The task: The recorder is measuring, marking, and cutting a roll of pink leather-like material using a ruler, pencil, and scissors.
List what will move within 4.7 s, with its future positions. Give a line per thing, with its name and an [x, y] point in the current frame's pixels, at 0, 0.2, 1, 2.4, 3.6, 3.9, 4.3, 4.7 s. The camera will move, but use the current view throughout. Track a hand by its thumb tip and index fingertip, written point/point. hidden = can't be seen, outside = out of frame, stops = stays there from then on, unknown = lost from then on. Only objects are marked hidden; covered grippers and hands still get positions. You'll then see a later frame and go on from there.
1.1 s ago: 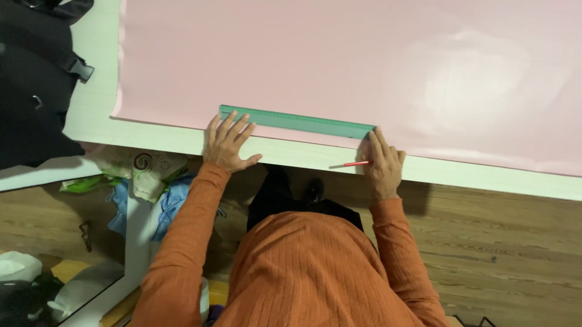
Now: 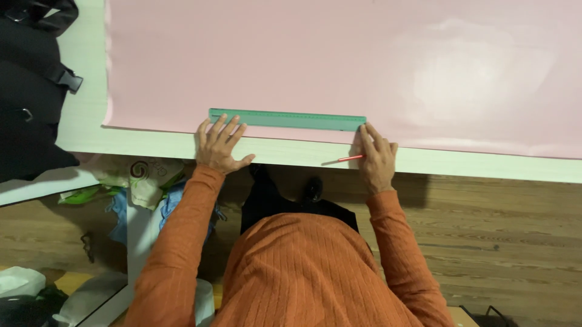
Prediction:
red pencil: [347, 159] [368, 148] [238, 102] [259, 85] [244, 105] [235, 106] stops
left hand: [255, 154]/[242, 126] [255, 157]/[243, 124] [262, 163]/[257, 135] [265, 162]/[249, 129] stops
right hand: [360, 142]/[364, 127] [358, 128]/[355, 113] [219, 106]/[229, 103] [239, 83]/[246, 83] [224, 108]/[232, 106] [217, 110]/[225, 108] stops

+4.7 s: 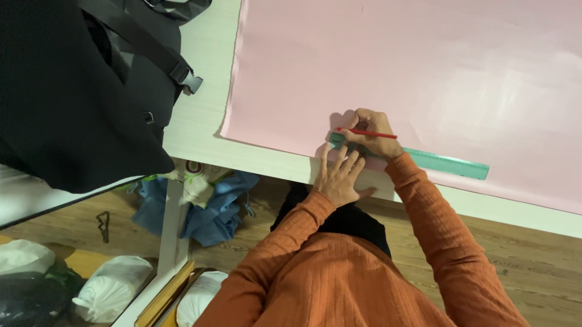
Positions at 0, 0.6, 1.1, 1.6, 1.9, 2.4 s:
green plastic ruler: [409, 156] [409, 156] [353, 151] [356, 108] [364, 113] [365, 114]
red pencil: [366, 133] [369, 133] [437, 170] [429, 214] [435, 218] [436, 217]
left hand: [375, 192]/[361, 158] [374, 194]/[362, 161] [323, 159]/[307, 120] [346, 114]/[349, 60] [361, 120]/[364, 56] [351, 136]/[368, 67]
right hand: [344, 131]/[354, 131] [345, 133]/[353, 133] [416, 150]/[407, 149] [417, 192]/[403, 188] [424, 196]/[408, 191] [425, 195]/[408, 192]

